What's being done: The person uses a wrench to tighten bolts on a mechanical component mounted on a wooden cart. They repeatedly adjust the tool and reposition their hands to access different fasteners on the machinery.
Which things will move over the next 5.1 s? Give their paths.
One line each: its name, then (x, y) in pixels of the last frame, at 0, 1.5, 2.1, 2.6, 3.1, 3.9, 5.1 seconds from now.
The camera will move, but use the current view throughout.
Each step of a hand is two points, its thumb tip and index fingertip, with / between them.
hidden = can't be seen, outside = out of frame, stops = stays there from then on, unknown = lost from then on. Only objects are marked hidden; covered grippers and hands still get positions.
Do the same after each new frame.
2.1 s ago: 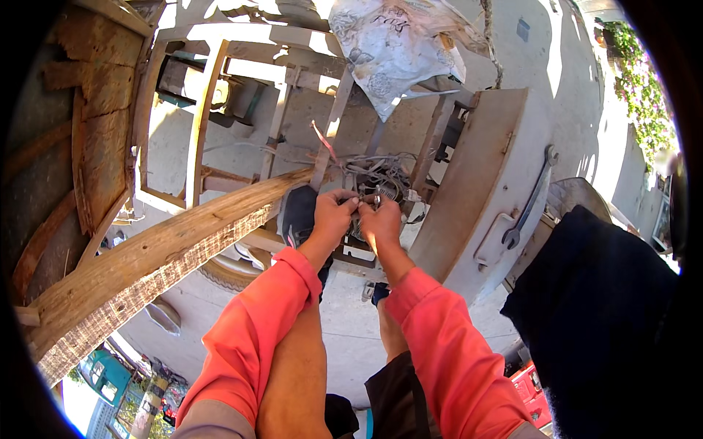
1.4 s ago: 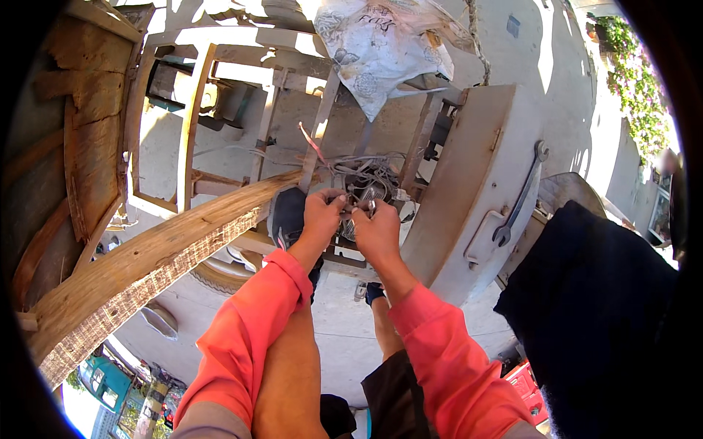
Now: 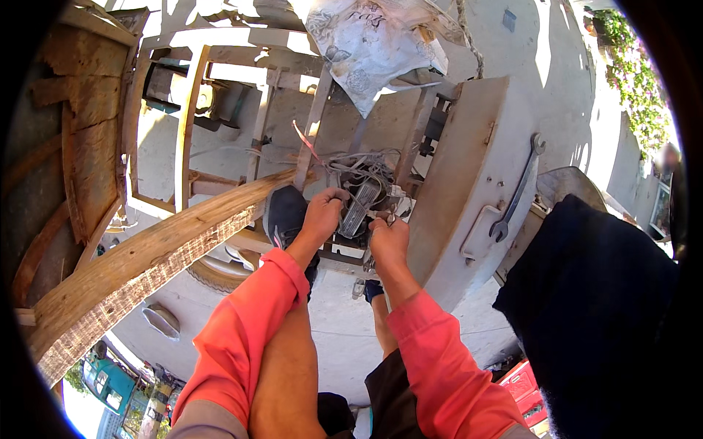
small silver wrench: (379, 233) (374, 216) (376, 217) (378, 223) (376, 228) (376, 220) (372, 220)
left hand: (339, 203)/(347, 198) (348, 216)/(350, 207) (352, 212)/(351, 206) (351, 205)/(357, 192) (353, 205)/(357, 200) (355, 197)/(352, 195) (351, 208)/(353, 200)
right hand: (378, 219)/(376, 218) (362, 206)/(369, 208) (367, 212)/(371, 203) (366, 213)/(370, 207) (369, 196)/(371, 202) (363, 201)/(364, 204) (356, 210)/(357, 198)

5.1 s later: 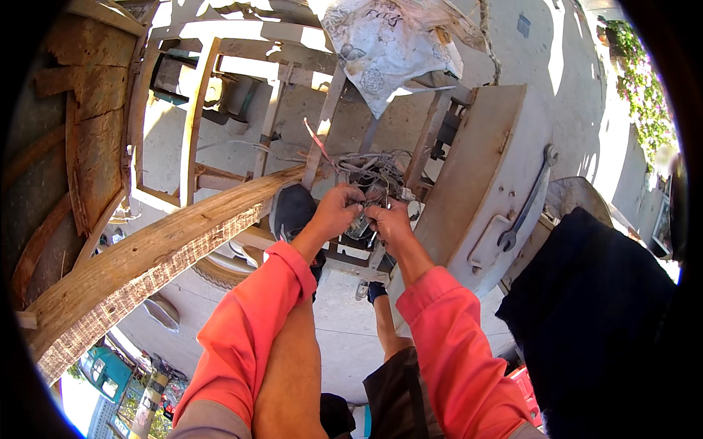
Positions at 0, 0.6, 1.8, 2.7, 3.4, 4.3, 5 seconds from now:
right hand: (364, 211)/(366, 199) (365, 210)/(365, 209) (373, 202)/(373, 209) (375, 201)/(375, 207) (361, 206)/(362, 205) (381, 203)/(386, 207) (377, 206)/(379, 209)

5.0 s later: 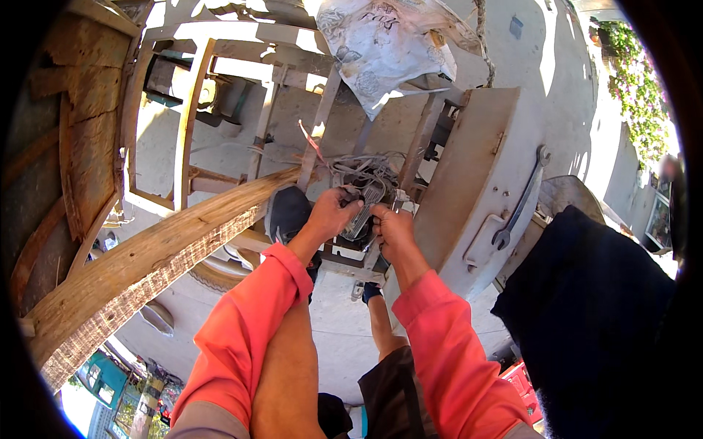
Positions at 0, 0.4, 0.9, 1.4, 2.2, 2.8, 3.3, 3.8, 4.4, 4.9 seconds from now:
small silver wrench: (382, 225) (378, 220) (379, 221) (383, 217) (377, 219) (380, 229) (383, 225) (370, 209) (385, 224) (370, 224)
right hand: (372, 207)/(374, 210) (366, 200)/(366, 203) (367, 201)/(369, 205) (371, 199)/(375, 198) (359, 211)/(360, 205) (368, 214)/(374, 219) (374, 204)/(379, 211) (378, 174)/(389, 181) (384, 200)/(383, 202) (362, 209)/(360, 200)

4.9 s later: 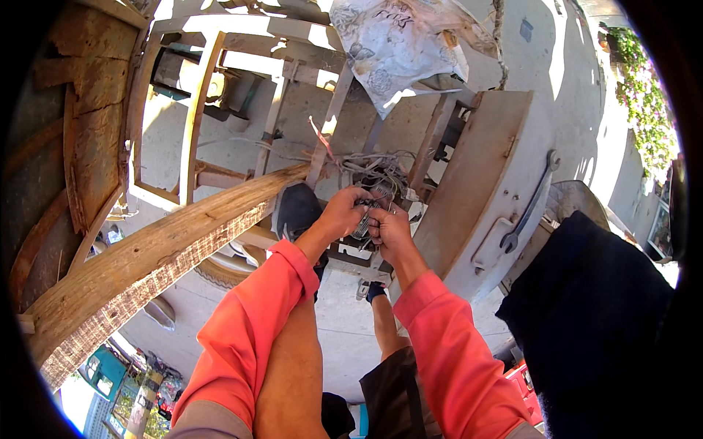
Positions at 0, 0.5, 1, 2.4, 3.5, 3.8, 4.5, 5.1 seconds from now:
small silver wrench: (379, 223) (389, 232) (387, 241) (383, 217) (394, 230) stops
left hand: (364, 209)/(368, 198) (366, 213)/(373, 204) (365, 213)/(373, 202) (365, 196)/(365, 205) (351, 174)/(350, 191) (347, 174)/(347, 169) (289, 162)/(293, 148) (290, 149)/(289, 158)
right hand: (371, 208)/(369, 198) (374, 218)/(376, 225) (374, 232)/(375, 238) (372, 195)/(371, 204) (384, 207)/(383, 215) stops

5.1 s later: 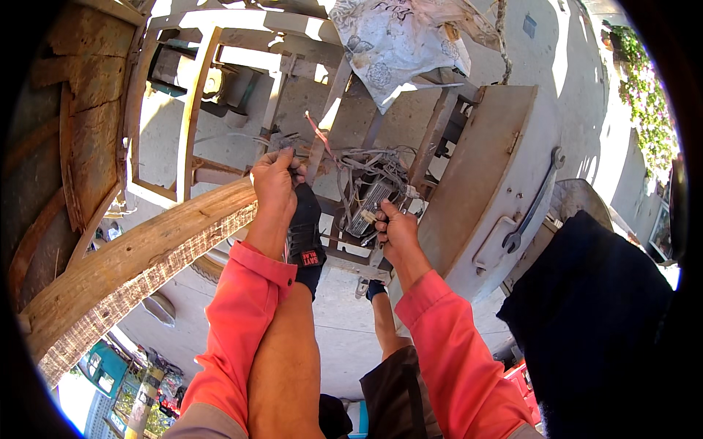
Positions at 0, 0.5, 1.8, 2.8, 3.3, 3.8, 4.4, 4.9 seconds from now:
small silver wrench: (391, 225) (391, 226) (392, 227) (392, 228) (395, 232) (402, 219) (413, 206) (393, 213)
small silver combination wrench: hidden hidden hidden hidden hidden (385, 222) (376, 195) (361, 199)
left hand: (286, 144)/(286, 153) (289, 154)/(274, 147) (298, 134)/(303, 116) (365, 208)/(371, 201) (362, 205)/(366, 203) (365, 203)/(368, 199) (372, 208)/(379, 195) (352, 201)/(353, 195)
right hand: (383, 200)/(383, 209) (384, 200)/(383, 209) (384, 202)/(384, 210) (386, 204)/(384, 211) (386, 222)/(388, 222) (391, 202)/(381, 204) (402, 198)/(394, 205) (380, 214)/(377, 211)

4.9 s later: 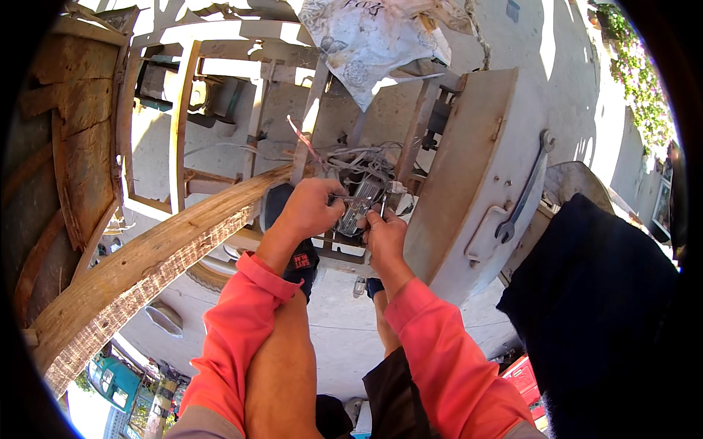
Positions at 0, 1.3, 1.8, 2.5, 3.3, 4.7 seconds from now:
small silver wrench: (382, 211) (383, 206) (384, 209) (388, 214) (369, 226) (383, 200)
left hand: (338, 202)/(339, 195) (352, 200)/(351, 193) (356, 191)/(357, 201) (362, 193)/(363, 201) (355, 186)/(359, 194) (357, 193)/(354, 199)
right hand: (369, 212)/(367, 209) (370, 202)/(366, 206) (374, 204)/(370, 209) (380, 214)/(372, 215) (351, 251)/(357, 207) (379, 189)/(368, 197)

